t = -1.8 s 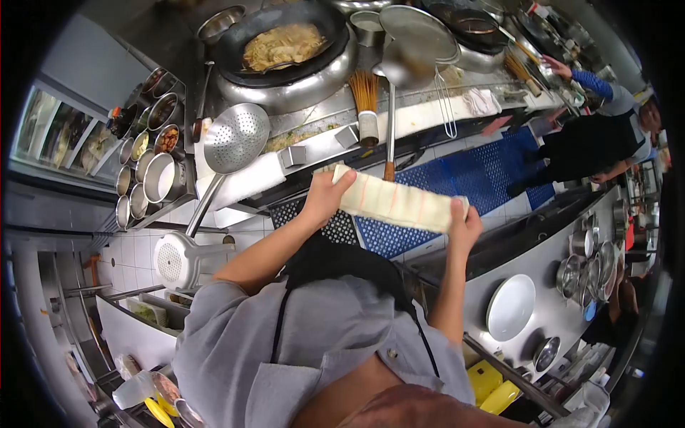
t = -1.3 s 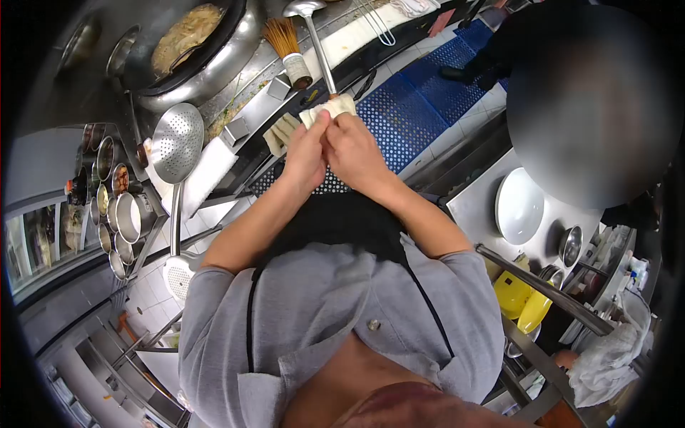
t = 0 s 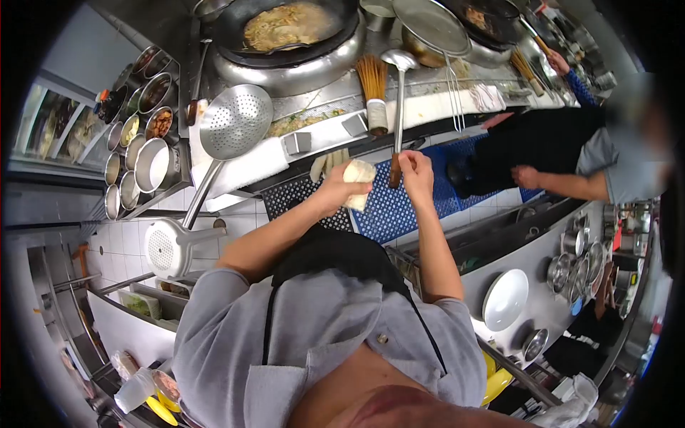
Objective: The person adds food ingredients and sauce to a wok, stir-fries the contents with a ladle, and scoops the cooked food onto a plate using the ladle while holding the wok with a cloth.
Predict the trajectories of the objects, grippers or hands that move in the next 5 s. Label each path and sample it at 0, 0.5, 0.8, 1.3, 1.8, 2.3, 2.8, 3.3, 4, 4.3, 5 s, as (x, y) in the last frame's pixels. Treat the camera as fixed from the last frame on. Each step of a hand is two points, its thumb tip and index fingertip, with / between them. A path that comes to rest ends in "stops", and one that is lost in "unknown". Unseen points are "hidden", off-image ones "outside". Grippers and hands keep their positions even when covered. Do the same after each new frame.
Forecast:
cream folded cloth: (359, 180) (266, 90) (284, 53) (285, 50) (289, 61) (283, 49) (259, 107) (228, 164) (268, 68) (290, 52) (277, 59)
steel ladle with wooden handle: (399, 112) (398, 91) (320, 49) (319, 40) (322, 30) (348, 37) (337, 25) (294, 22) (328, 48) (320, 50) (318, 30)
black wok with stir-fry: (285, 24) (285, 24) (285, 24) (281, 19) (281, 16) (272, 17) (269, 12) (269, 12) (269, 12) (275, 16) (269, 15)
left hand: (371, 187)/(369, 172) (268, 77)/(275, 82) (275, 38)/(290, 42) (281, 41)/(286, 41) (284, 55)/(291, 53) (277, 43)/(282, 42) (258, 96)/(275, 95) (224, 156)/(246, 152) (252, 53)/(273, 57) (284, 43)/(290, 42) (272, 54)/(278, 51)
right hand: (400, 156)/(406, 155) (382, 154)/(387, 146) (341, 92)/(343, 72) (343, 58)/(341, 53) (338, 45)/(338, 36) (358, 71)/(366, 52) (335, 45)/(337, 37) (299, 30)/(296, 28) (370, 82)/(365, 62) (342, 74)/(343, 56) (332, 50)/(332, 31)

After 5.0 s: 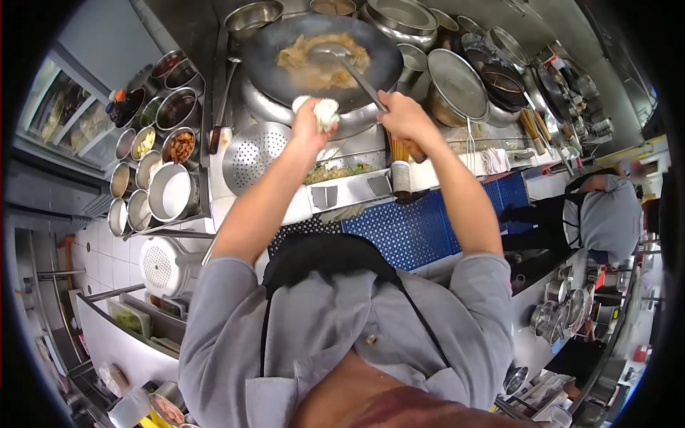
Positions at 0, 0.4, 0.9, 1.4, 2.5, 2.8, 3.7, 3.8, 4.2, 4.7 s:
cream folded cloth: (322, 111) (317, 99) (315, 102) (317, 104) (316, 98) (318, 102) (320, 102) (321, 102) (324, 98) (328, 105)
steel ladle with wooden handle: (366, 88) (384, 95) (385, 122) (367, 104) (396, 104) (380, 89) (346, 69) (338, 74) (375, 98) (377, 114)
left hand: (318, 105)/(325, 103) (312, 87)/(318, 88) (315, 85)/(321, 90) (314, 94)/(318, 94) (312, 88)/(318, 90) (315, 89)/(324, 96) (318, 89)/(326, 94) (318, 89)/(326, 95) (322, 85)/(326, 86) (325, 93)/(332, 94)
right hand: (382, 117)/(382, 94) (395, 135)/(402, 116) (411, 170)/(413, 147) (390, 133)/(385, 112) (410, 147)/(415, 128) (393, 118)/(392, 105) (354, 102)/(359, 83) (349, 104)/(352, 84) (392, 132)/(395, 106) (407, 146)/(397, 127)

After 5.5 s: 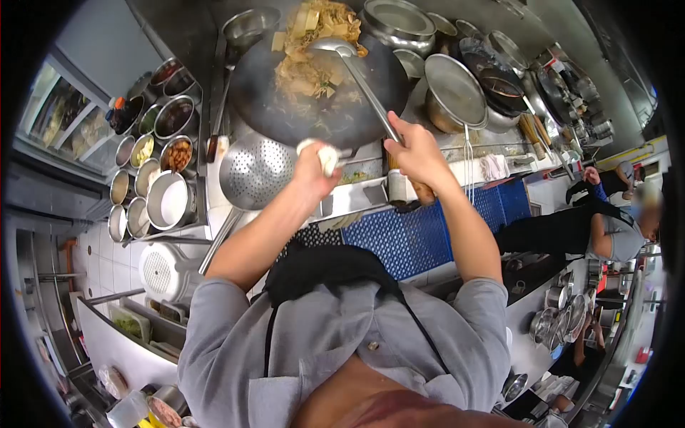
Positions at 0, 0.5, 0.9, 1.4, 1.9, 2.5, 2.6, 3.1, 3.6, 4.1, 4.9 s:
cream folded cloth: (324, 156) (318, 131) (317, 117) (313, 107) (287, 193) (263, 215) (261, 216) (306, 131) (317, 107) (314, 115) (312, 121)
steel ladle with wooden handle: (371, 101) (362, 107) (359, 101) (355, 112) (364, 125) (330, 70) (334, 83) (388, 107) (381, 131) (366, 110) (368, 86)
black wok with stir-fry: (319, 83) (324, 70) (322, 70) (315, 69) (312, 65) (312, 65) (312, 65) (312, 65) (313, 70) stops
left hand: (322, 138)/(325, 137) (315, 120)/(319, 121) (317, 106)/(321, 108) (309, 96)/(315, 99) (282, 176)/(303, 178) (262, 206)/(277, 200) (261, 206)/(275, 202) (290, 109)/(310, 119) (312, 96)/(321, 95) (306, 101)/(318, 104) (303, 106)/(313, 110)
right hand: (391, 141)/(394, 114) (380, 138)/(379, 115) (377, 128)/(375, 107) (362, 164)/(371, 141) (368, 180)/(377, 159) (340, 90)/(342, 92) (359, 101)/(355, 92) (406, 149)/(411, 129) (422, 173)/(410, 153) (391, 138)/(386, 116) (387, 139)/(397, 110)

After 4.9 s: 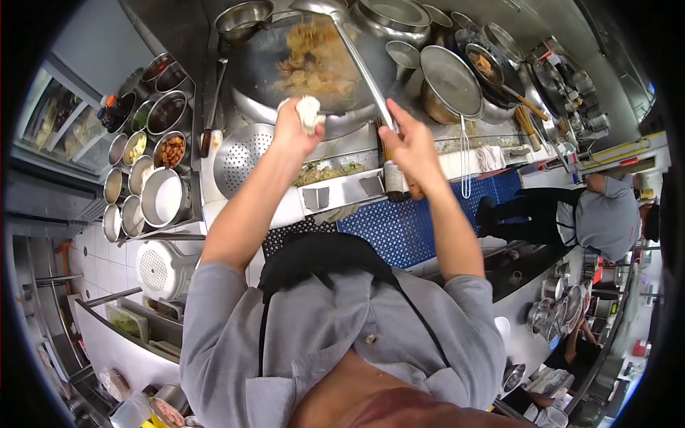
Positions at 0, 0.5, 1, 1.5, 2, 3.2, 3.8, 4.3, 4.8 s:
cream folded cloth: (307, 112) (305, 105) (274, 199) (293, 135) (314, 100) (308, 141) (314, 109) (307, 100) (299, 184)
steel ladle with wooden handle: (365, 77) (363, 119) (389, 103) (362, 97) (370, 122) (371, 99) (362, 90) (350, 102) (360, 111)
left hand: (298, 98)/(309, 101) (301, 89)/(309, 96) (276, 195)/(286, 182) (277, 115)/(295, 120) (309, 91)/(316, 91) (305, 125)/(315, 124) (308, 101)/(316, 101) (300, 89)/(308, 91) (298, 173)/(321, 173)
right hand: (385, 130)/(394, 101) (368, 172)/(375, 152) (417, 137)/(414, 114) (367, 135)/(376, 117) (392, 162)/(393, 138) (400, 133)/(398, 119) (380, 117)/(378, 99) (358, 154)/(367, 130) (370, 159)/(374, 136)

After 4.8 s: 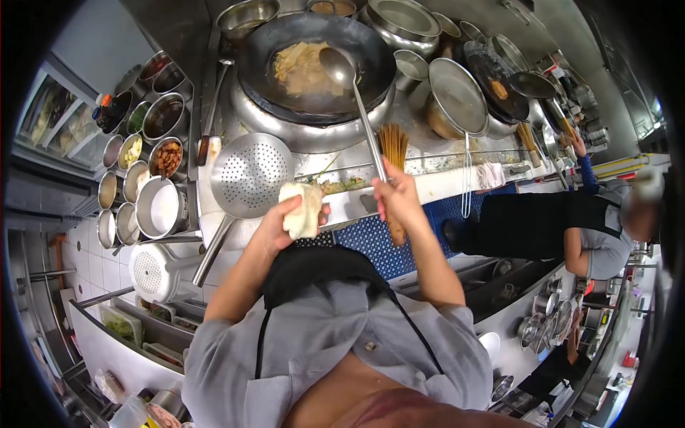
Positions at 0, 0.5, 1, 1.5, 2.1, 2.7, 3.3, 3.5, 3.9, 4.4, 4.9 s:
cream folded cloth: (302, 208) (273, 212) (313, 118) (322, 122) (317, 124) (318, 160) (314, 114) (310, 119) (252, 196) (210, 204) (238, 182)
steel ladle with wooden handle: (367, 131) (338, 95) (388, 111) (394, 126) (370, 132) (379, 100) (366, 138) (381, 131) (372, 20) outside outside
black wok with stir-fry: (315, 64) (315, 64) (314, 64) (320, 70) (323, 74) (324, 78) (316, 64) stops
left hand: (301, 197)/(324, 195) (276, 204)/(284, 199) (307, 98)/(321, 104) (314, 112)/(322, 112) (311, 109)/(319, 110) (316, 144)/(321, 144) (311, 101)/(316, 104) (312, 106)/(316, 111) (251, 183)/(264, 180) (204, 196)/(225, 189) (235, 169)/(248, 166)
right hand: (374, 182)/(379, 157) (346, 122)/(350, 101) (398, 159)/(405, 134) (414, 159)/(411, 133) (395, 165)/(388, 141) (401, 137)/(401, 107) (366, 191)/(377, 166) (390, 186)/(395, 161) (388, 77)/(394, 49) outside (326, 12)/(326, 4)

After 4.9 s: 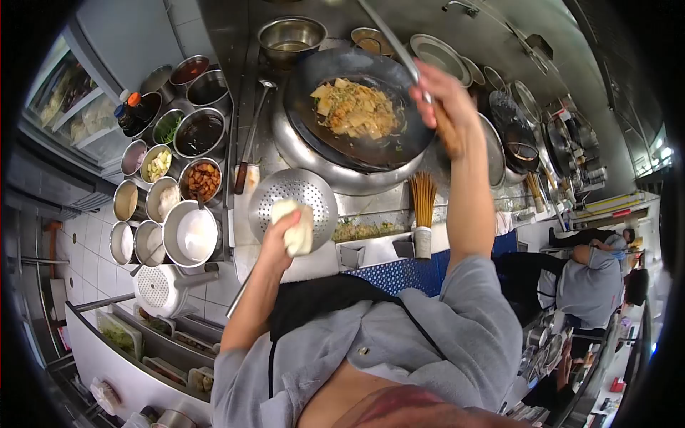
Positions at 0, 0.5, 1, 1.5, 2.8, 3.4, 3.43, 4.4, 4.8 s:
cream folded cloth: (294, 226) (369, 162) (377, 219) (373, 172) (372, 163) (383, 208) (384, 195) (366, 161) (362, 171)
steel ladle with wooden handle: (400, 53) (426, 190) (431, 168) (452, 189) (426, 181) (439, 192) (438, 193) (446, 202) (413, 177)
black wok with stir-fry: (359, 107) (361, 107) (371, 132) (369, 115) (361, 108) (372, 134) (372, 127) (362, 106) (367, 108)
left hand: (295, 213)/(303, 209) (371, 144)/(375, 151) (378, 199)/(384, 199) (368, 158)/(377, 161) (368, 146)/(376, 149) (378, 192)/(389, 194) (379, 183)/(389, 186) (363, 145)/(372, 148) (360, 160)/(366, 161)
right hand: (420, 80)/(412, 64) (444, 238)/(444, 211) (440, 202)/(442, 176) (465, 217)/(464, 191) (446, 225)/(448, 194) (460, 229)/(454, 202) (457, 225)/(450, 199) (462, 242)/(463, 217) (428, 209)/(425, 190)

